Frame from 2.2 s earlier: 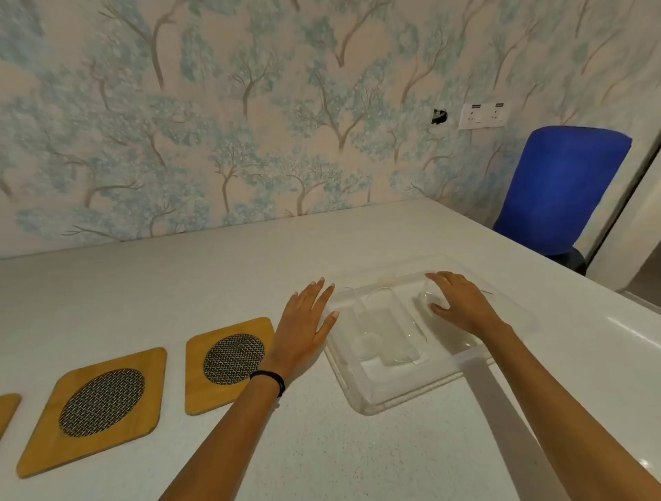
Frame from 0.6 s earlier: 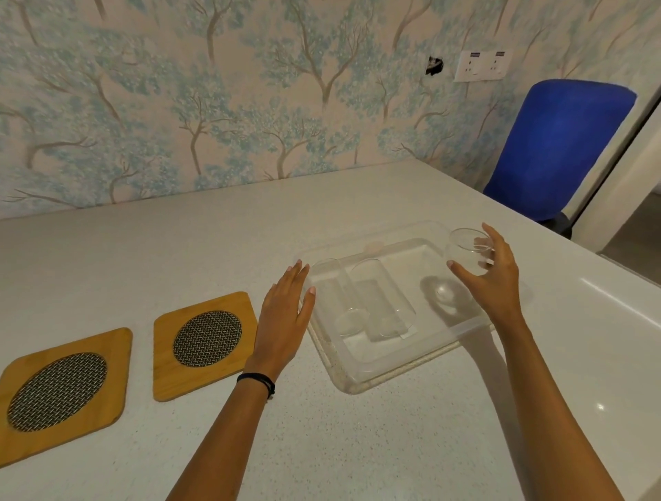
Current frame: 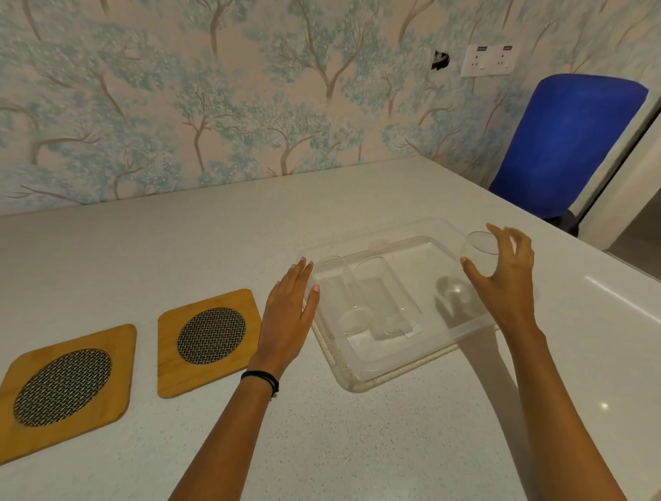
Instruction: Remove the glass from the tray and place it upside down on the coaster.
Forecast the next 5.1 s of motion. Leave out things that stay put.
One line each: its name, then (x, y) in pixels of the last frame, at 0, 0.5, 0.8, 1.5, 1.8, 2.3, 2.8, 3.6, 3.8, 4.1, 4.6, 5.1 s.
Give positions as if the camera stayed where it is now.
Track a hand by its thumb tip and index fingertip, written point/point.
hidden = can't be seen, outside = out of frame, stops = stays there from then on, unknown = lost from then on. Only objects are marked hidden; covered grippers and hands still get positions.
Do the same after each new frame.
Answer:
clear drinking glass: (380, 297) (380, 297) (380, 294) (405, 278) (430, 272) stops
clear drinking glass: (342, 296) (342, 296) (342, 296) (342, 296) (342, 296) (342, 296) (342, 296) (342, 296) (340, 291) (340, 289) (355, 265) (366, 278)
right hand: (462, 257)/(489, 225) (378, 302)/(394, 263) (372, 313)/(394, 267) (399, 287)/(418, 261) (421, 268)/(445, 244) (419, 267)/(442, 241) (414, 272)/(430, 243) (342, 300)/(361, 279) (330, 305)/(354, 278) (335, 306)/(356, 276) (353, 286)/(374, 254) (359, 277)/(382, 239)

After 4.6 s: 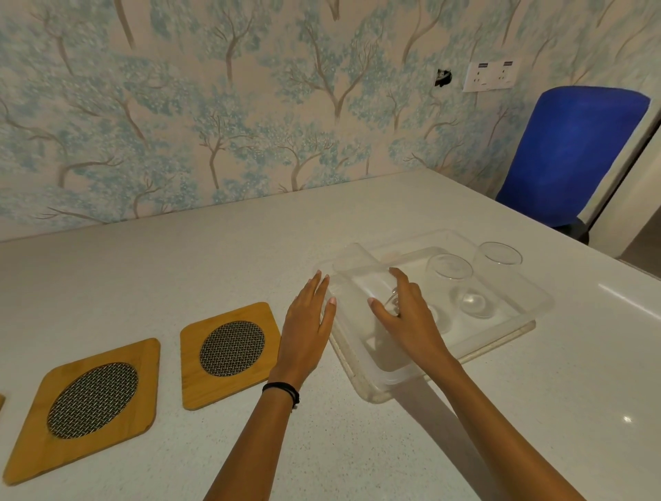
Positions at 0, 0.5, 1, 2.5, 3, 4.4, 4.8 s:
clear drinking glass: (370, 277) (383, 289) (386, 301) (382, 304) (381, 304) (218, 318) (221, 321)
left hand: (332, 298)/(326, 273) (333, 299)/(326, 274) (333, 300)/(326, 274) (297, 321)/(293, 293) (209, 372)/(204, 345) (206, 371)/(199, 351) (207, 372)/(199, 350)
right hand: (369, 297)/(388, 266) (376, 288)/(398, 252) (369, 295)/(382, 270) (365, 302)/(383, 263) (366, 300)/(383, 263) (191, 313)/(206, 273) (193, 317)/(204, 280)

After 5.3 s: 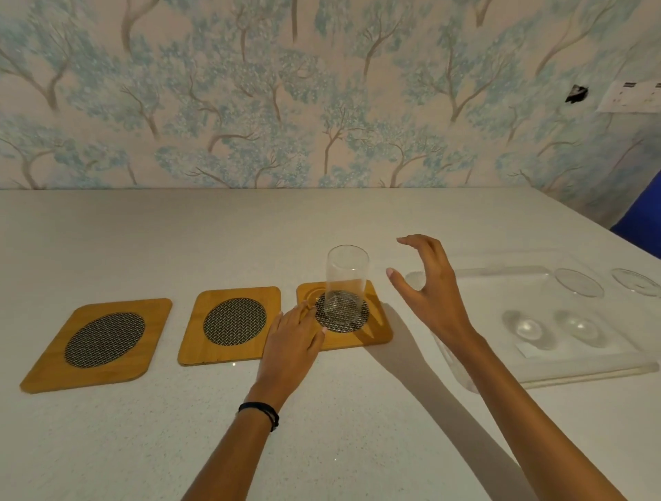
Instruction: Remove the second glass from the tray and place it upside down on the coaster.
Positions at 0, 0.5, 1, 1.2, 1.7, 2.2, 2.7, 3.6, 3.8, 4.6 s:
clear drinking glass: (556, 305) (556, 305) (556, 305) (552, 306) (552, 306) (552, 302) (536, 274) (370, 289) (339, 291) (244, 291)
left hand: (322, 326)/(314, 303) (323, 327)/(315, 304) (322, 329)/(315, 307) (323, 329)/(314, 307) (322, 329)/(314, 307) (323, 328)/(315, 306) (320, 328)/(315, 303) (222, 354)/(217, 327) (220, 350)/(214, 326) (221, 348)/(208, 323)
right hand: (389, 269)/(398, 241) (525, 278)/(535, 259) (544, 286)/(562, 269) (546, 288)/(572, 270) (543, 289)/(573, 270) (545, 288)/(573, 267) (534, 263)/(568, 237) (355, 278)/(373, 238) (319, 281)/(336, 242) (223, 284)/(234, 248)

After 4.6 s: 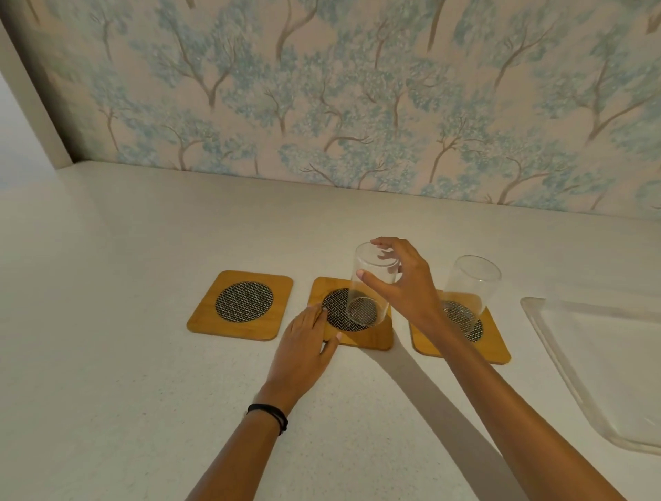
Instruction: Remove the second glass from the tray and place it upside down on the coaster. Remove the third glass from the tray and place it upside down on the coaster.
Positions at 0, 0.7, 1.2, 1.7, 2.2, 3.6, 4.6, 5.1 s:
clear drinking glass: (370, 283) (354, 283) stops
left hand: (338, 331)/(326, 306) (338, 329)/(327, 305) (338, 332)/(326, 307) (350, 339)/(349, 331) (498, 374)/(497, 361) (621, 376)/(618, 340) (618, 377)/(619, 342) (617, 371)/(605, 339)
right hand: (359, 273)/(371, 242) (342, 274)/(352, 245) (346, 282)/(355, 245) (402, 295)/(393, 272) (528, 308)/(517, 294) outside outside outside

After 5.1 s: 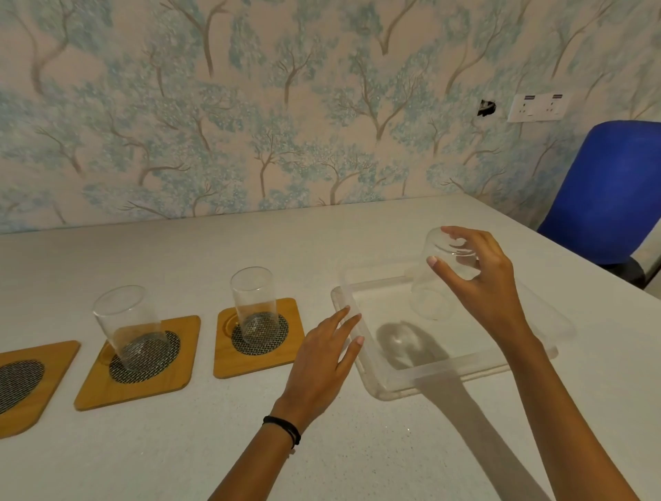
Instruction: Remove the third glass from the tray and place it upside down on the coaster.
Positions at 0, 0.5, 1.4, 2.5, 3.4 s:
clear drinking glass: (442, 273) (325, 300) (85, 359) outside outside
left hand: (360, 338)/(360, 312) (273, 367)/(280, 339) (17, 420)/(33, 389) outside outside
right hand: (432, 258)/(442, 228) (319, 287)/(327, 249) (80, 346)/(84, 296) outside outside

